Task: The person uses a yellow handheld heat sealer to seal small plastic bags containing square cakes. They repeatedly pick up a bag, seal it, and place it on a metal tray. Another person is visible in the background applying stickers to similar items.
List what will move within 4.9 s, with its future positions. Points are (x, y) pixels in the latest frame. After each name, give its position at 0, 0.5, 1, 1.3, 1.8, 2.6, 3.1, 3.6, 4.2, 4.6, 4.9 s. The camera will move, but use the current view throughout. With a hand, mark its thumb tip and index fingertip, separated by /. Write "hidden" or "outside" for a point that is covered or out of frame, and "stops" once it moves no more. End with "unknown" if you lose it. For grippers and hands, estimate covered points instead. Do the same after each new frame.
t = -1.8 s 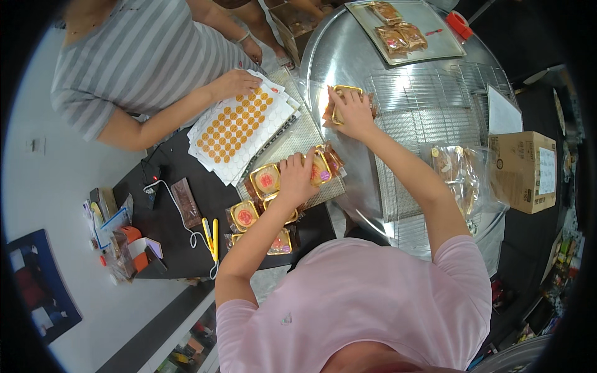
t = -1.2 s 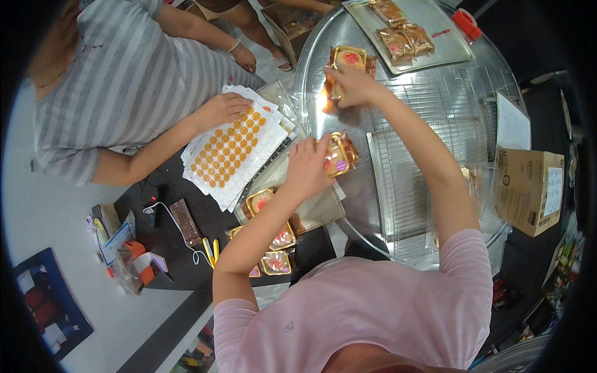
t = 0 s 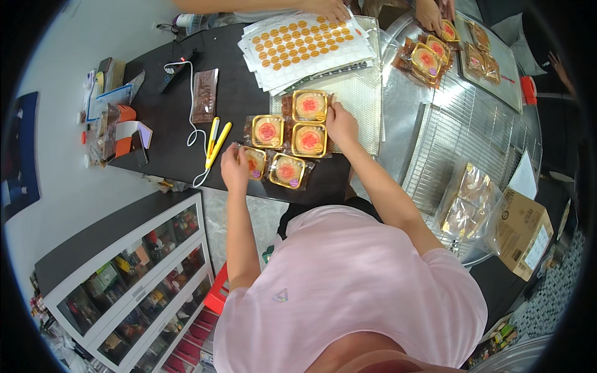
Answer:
wrapped mooncake in gold tray: (310, 105) (313, 103) (317, 103) (317, 102) (336, 105) (327, 99) (327, 97) (338, 98) (460, 105) (483, 123) (477, 87)
wrapped mooncake in gold tray: (309, 140) (309, 140) (309, 140) (309, 140) (310, 139) (305, 136) (304, 134) (326, 138) (448, 130) (467, 143) (466, 108)
wrapped mooncake in gold tray: (267, 131) (267, 131) (267, 131) (267, 131) (258, 135) (255, 134) (255, 131) (267, 121) (403, 84) (431, 55) (426, 49)
wrapped mooncake with purple sticker: (252, 164) (252, 164) (252, 164) (252, 164) (254, 170) (263, 163) (264, 158) (271, 151) (382, 118) (411, 79) (404, 79)
left hand: (242, 150)/(235, 146) (252, 136)/(247, 141) (243, 135)/(243, 143) (239, 139)/(241, 148) (235, 135)/(235, 145) (239, 128)/(241, 135) (243, 124)/(243, 130) (252, 113)/(251, 124) (401, 74)/(399, 84) (428, 44)/(426, 51) (408, 42)/(400, 43)
right hand: (329, 109)/(332, 110) (334, 111)/(337, 116) (337, 112)/(339, 120) (338, 111)/(340, 118) (356, 116)/(358, 117) (328, 120)/(334, 122) (329, 118)/(333, 121) (351, 112)/(351, 113) (464, 110)/(462, 110) (486, 131)/(482, 132) (481, 92)/(479, 94)

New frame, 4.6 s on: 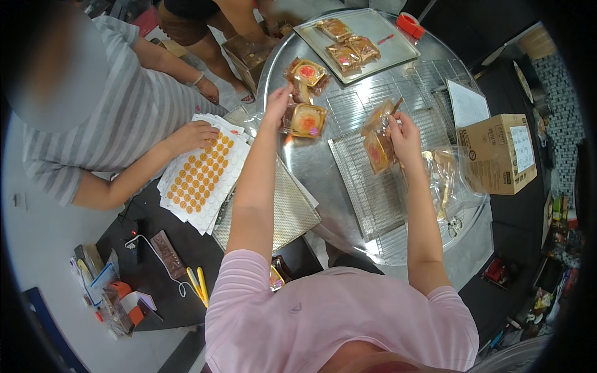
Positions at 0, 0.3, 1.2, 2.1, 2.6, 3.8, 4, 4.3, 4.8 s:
wrapped mooncake in gold tray: (379, 119) (348, 93) (344, 91) (314, 67) (296, 55) stops
wrapped mooncake in gold tray: (379, 151) (354, 124) (346, 117) (369, 92) (369, 92) (320, 70) (322, 73) (322, 73) (312, 66)
wrapped mooncake with purple sticker: (275, 277) (275, 277) (275, 277) (269, 277) (280, 205) (302, 140) (302, 140) (302, 140) (299, 120)
left hand: (291, 86)/(295, 92) (277, 98)/(273, 103) (232, 275)/(228, 271) (247, 292)/(253, 292) (243, 212)/(251, 211) (279, 181)/(275, 170) (287, 209)/(284, 201) (304, 158)/(307, 158) (297, 130)/(303, 132)
right hand: (390, 119)/(388, 121) (358, 91)/(359, 94) (365, 97)/(362, 100) (336, 59)/(334, 60) (303, 138)/(299, 127) (318, 85)/(327, 54) (321, 90)/(334, 63) (326, 93)/(341, 72) (339, 78)/(350, 67)

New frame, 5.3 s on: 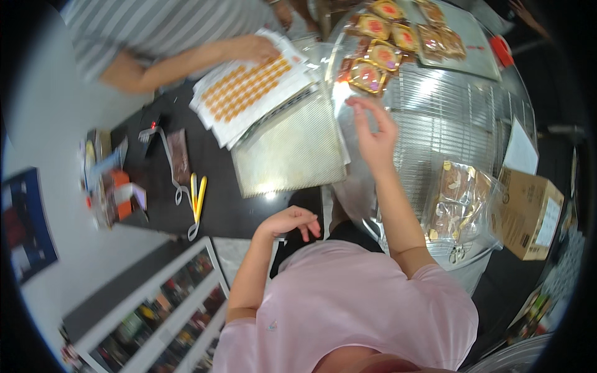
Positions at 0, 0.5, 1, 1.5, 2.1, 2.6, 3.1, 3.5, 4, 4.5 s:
black strap: hidden hidden hidden hidden (175, 255) (148, 241) (159, 243) (117, 235) (123, 185) (132, 189)
left hand: (315, 217)/(320, 229) (286, 268)/(288, 267) (236, 343)/(234, 354) (230, 318)/(231, 316) (164, 267)/(161, 264) (140, 249)/(143, 247) (136, 240)/(138, 241) (152, 242)/(154, 245) (150, 239)/(153, 242) (154, 243)/(156, 245)
right hand: (353, 114)/(355, 100) outside (220, 270)/(217, 256) (202, 286)/(205, 282) (166, 256)/(170, 252) (160, 250)/(163, 248) (143, 233)/(145, 236) (101, 232)/(107, 238) (110, 179)/(112, 184) (134, 174)/(141, 169)

